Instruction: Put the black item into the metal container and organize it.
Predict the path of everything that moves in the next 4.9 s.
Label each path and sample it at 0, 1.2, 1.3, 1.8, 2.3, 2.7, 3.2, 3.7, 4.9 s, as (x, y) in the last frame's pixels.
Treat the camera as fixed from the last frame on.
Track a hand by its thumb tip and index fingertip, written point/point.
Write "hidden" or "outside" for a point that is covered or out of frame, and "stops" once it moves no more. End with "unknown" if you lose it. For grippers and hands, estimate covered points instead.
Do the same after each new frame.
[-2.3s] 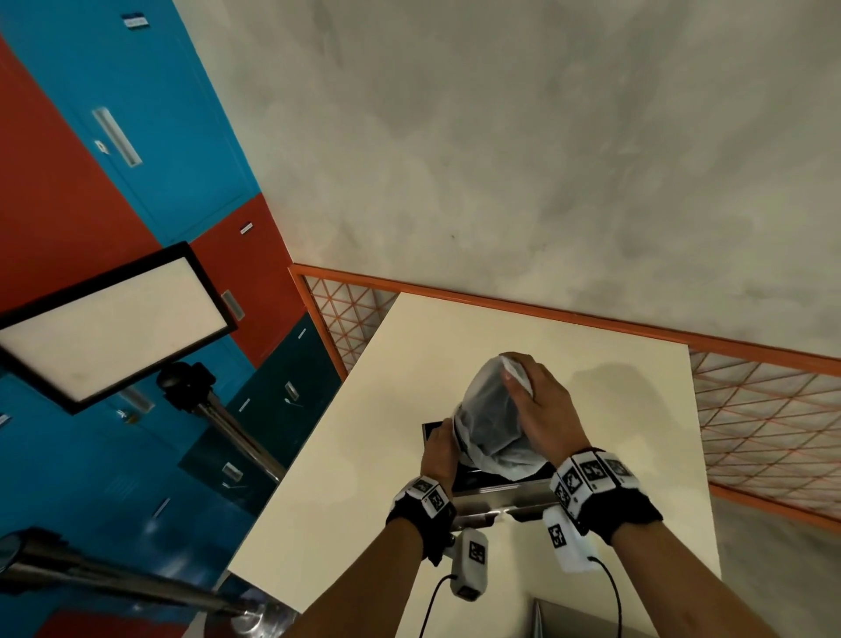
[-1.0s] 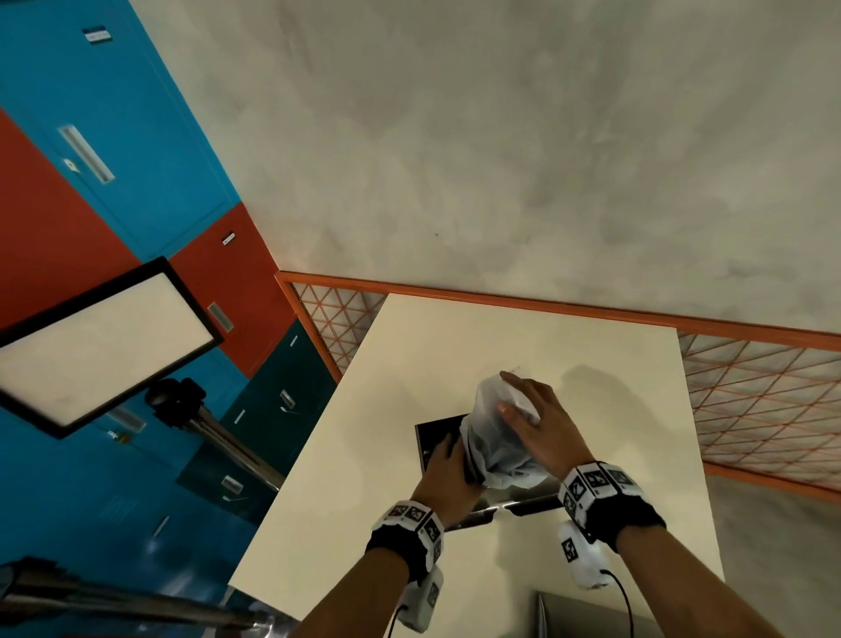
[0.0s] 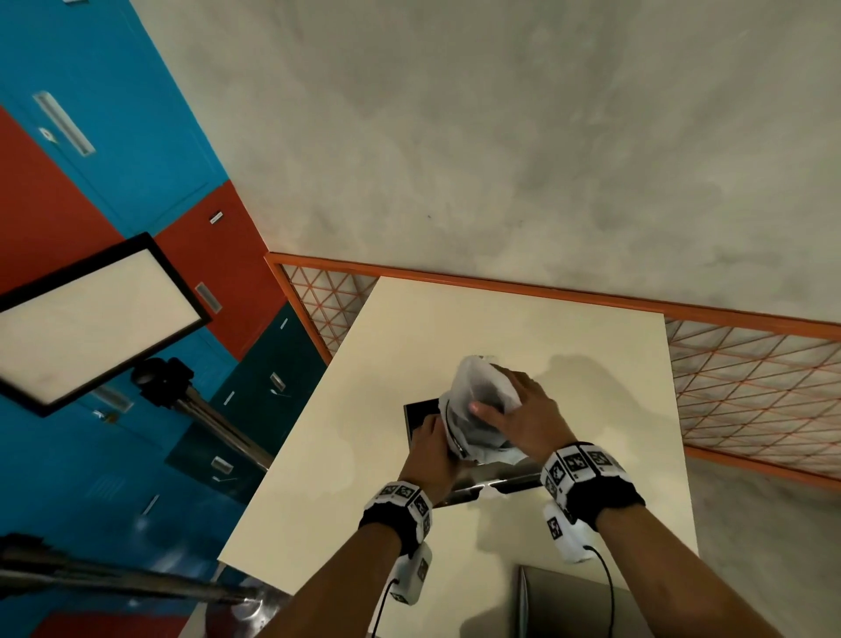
white translucent bag: (481, 409) (494, 402) (494, 402) (487, 383) (477, 374) (443, 385) (506, 345) (512, 341) (502, 340)
bundle of black straws: (476, 431) (479, 434) (480, 434) (481, 431) (476, 431) (456, 433) (489, 423) stops
left hand: (478, 454)/(461, 413) (465, 437)/(456, 406) (470, 443)/(459, 406) (475, 449)/(452, 401) (480, 455)/(455, 398) (465, 420)/(452, 397) (481, 448)/(459, 411) (484, 457)/(458, 404) (481, 453)/(451, 397)
right hand: (472, 404)/(487, 364) (518, 456)/(510, 386) (514, 448)/(508, 391) (512, 409)/(509, 397) (488, 403)/(489, 379) (453, 418)/(454, 387) (514, 364)/(514, 367) (523, 360)/(520, 350) (516, 356)/(515, 348)

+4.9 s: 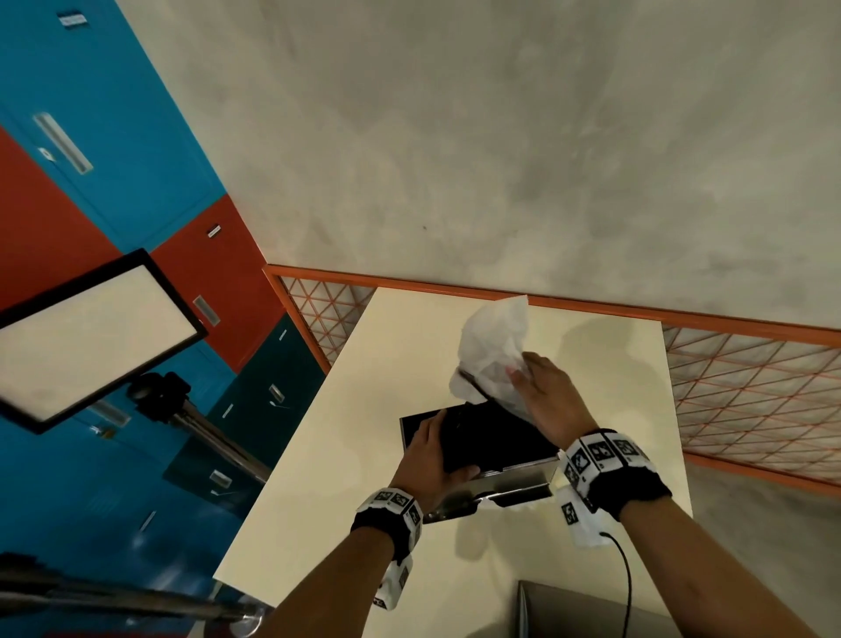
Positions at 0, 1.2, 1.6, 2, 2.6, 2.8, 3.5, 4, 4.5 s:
white translucent bag: (495, 353) (478, 387) (484, 382) (488, 375) (528, 352) (531, 334) (376, 450) (345, 543) (329, 547)
bundle of black straws: (486, 433) (457, 447) (461, 442) (473, 439) (494, 431) stops
left hand: (477, 467)/(447, 409) (472, 463)/(455, 411) (469, 449)/(464, 421) (482, 469)/(453, 407) (492, 477)/(448, 407) (491, 474)/(446, 405) (346, 449)/(344, 431) (259, 567)/(263, 542) (278, 566)/(272, 553)
right hand: (510, 368)/(509, 360) (459, 416)/(465, 403) (468, 414)/(472, 402) (486, 400)/(486, 389) (527, 368)/(526, 374) (535, 343)/(530, 352) (376, 417)/(375, 431) (377, 516)/(377, 526) (318, 556)/(312, 540)

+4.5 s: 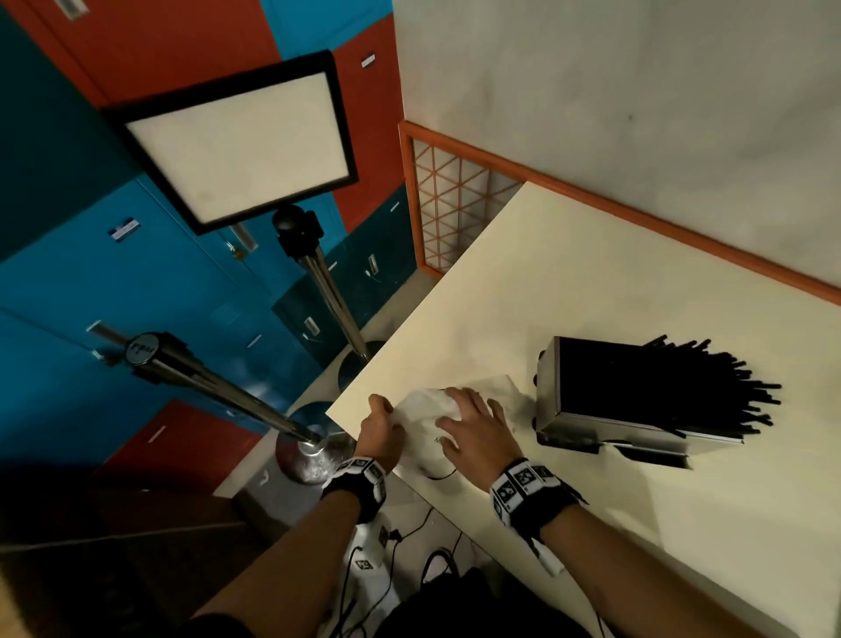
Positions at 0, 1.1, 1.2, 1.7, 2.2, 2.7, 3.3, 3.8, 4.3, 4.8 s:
left hand: (394, 429)/(392, 416) (495, 416)/(502, 386) (552, 420)/(539, 365) (678, 435)/(639, 331) (681, 430)/(642, 335) (672, 425)/(661, 351) (669, 422)/(651, 350) (669, 424)/(647, 352) (662, 412)/(634, 350) (663, 427)/(639, 348)
right hand: (446, 438)/(438, 421) (548, 471)/(541, 472) (580, 464)/(572, 467) (757, 345)/(756, 323) (718, 363)/(702, 366) (753, 353)/(725, 361) (726, 399)/(735, 377) (710, 426)/(714, 385) (686, 409)/(707, 384) (672, 413)/(681, 382)

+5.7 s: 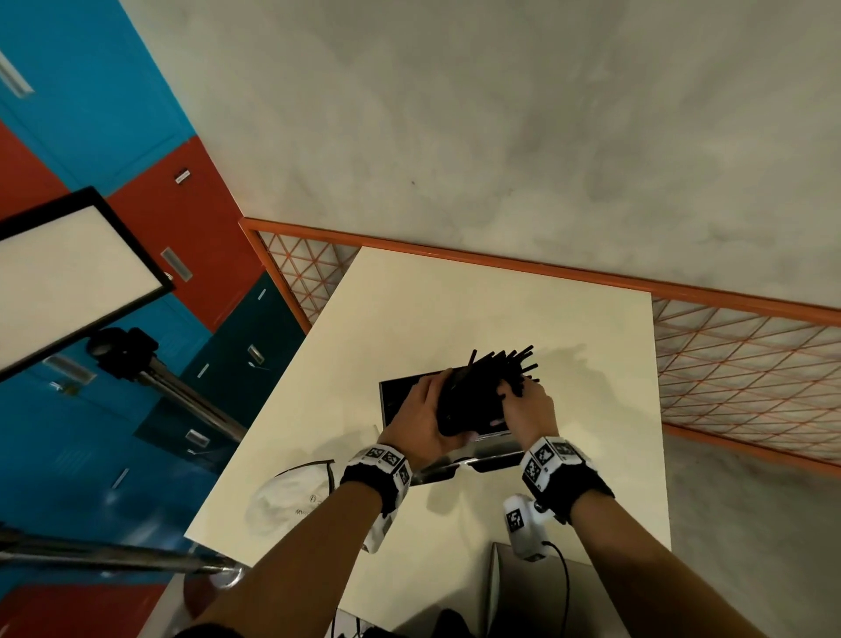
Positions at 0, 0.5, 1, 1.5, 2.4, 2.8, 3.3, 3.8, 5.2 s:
left hand: (476, 432)/(451, 367) (479, 431)/(445, 368) (477, 428)/(444, 367) (475, 429)/(450, 368) (463, 429)/(450, 370) (450, 427)/(469, 366) (457, 431)/(442, 370) (468, 432)/(438, 370) (486, 434)/(452, 370)
right hand: (501, 383)/(490, 388) (512, 369)/(507, 376) (491, 363)/(503, 344) (481, 381)/(490, 373) (516, 364)/(514, 364) (505, 356)/(504, 350) (532, 377)/(536, 379) (490, 435)/(497, 394) (485, 428)/(488, 425)

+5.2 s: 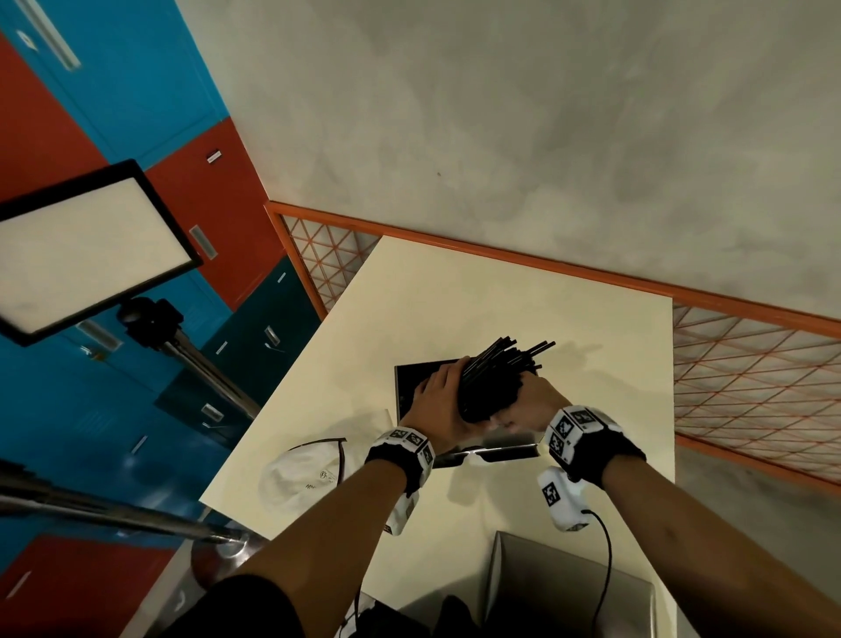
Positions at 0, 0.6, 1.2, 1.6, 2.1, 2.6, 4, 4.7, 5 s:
bundle of black straws: (494, 381) (492, 378) (499, 379) (503, 387) (488, 387) (479, 392) (473, 408) (479, 430) (480, 429)
left hand: (498, 422)/(468, 359) (494, 423)/(462, 357) (487, 415)/(478, 357) (479, 417)/(484, 359) (492, 420)/(472, 365) (463, 423)/(461, 363) (486, 453)/(471, 392) (487, 469)/(475, 415) (487, 468)/(475, 421)
right hand: (497, 417)/(500, 414) (500, 406)/(496, 395) (520, 404)/(509, 397) (554, 376)/(545, 372) (531, 351)/(539, 342) (511, 360)/(509, 352) (476, 394)/(484, 389) (487, 413)/(496, 405) (488, 406)/(502, 387)

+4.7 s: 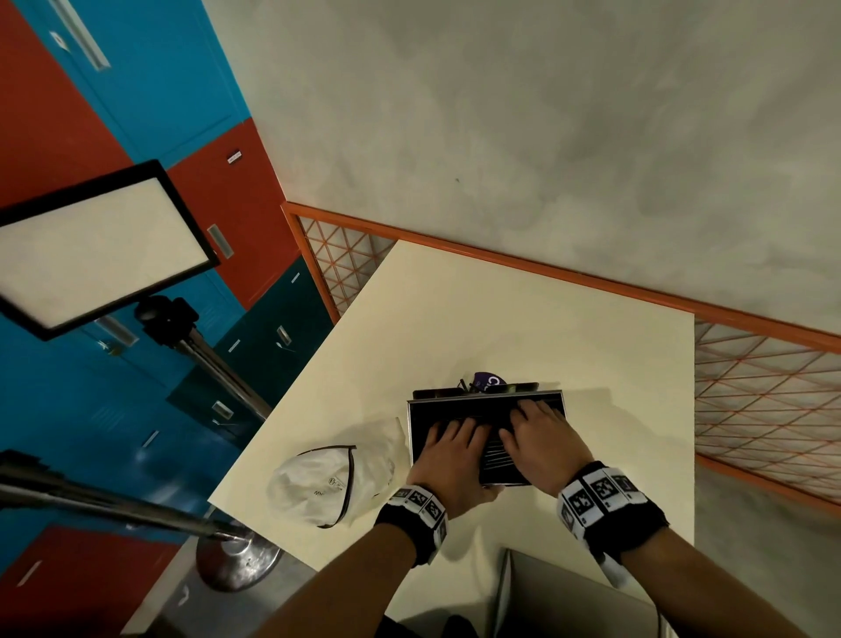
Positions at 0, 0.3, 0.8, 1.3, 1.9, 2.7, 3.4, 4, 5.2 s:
bundle of black straws: (493, 445) (493, 444) (497, 444) (499, 443) (504, 443) (507, 462) (504, 454) (496, 443) (510, 415)
rectangular metal container: (488, 438) (487, 437) (488, 436) (486, 434) (488, 433) (489, 441) (488, 437) (487, 433) (494, 419)
left hand: (500, 486)/(488, 429) (500, 485)/(489, 435) (501, 481)/(486, 432) (501, 477)/(486, 406) (504, 478)/(486, 413) (503, 496)/(486, 440) (505, 487)/(482, 434) (509, 474)/(480, 429) (512, 454)/(493, 399)
right hand: (502, 428)/(511, 419) (502, 421)/(517, 401) (492, 421)/(502, 420) (491, 417)/(500, 415) (494, 409)/(504, 430) (464, 415)/(486, 416) (494, 414)/(492, 414) (487, 409)/(484, 400) (572, 373)/(558, 364)

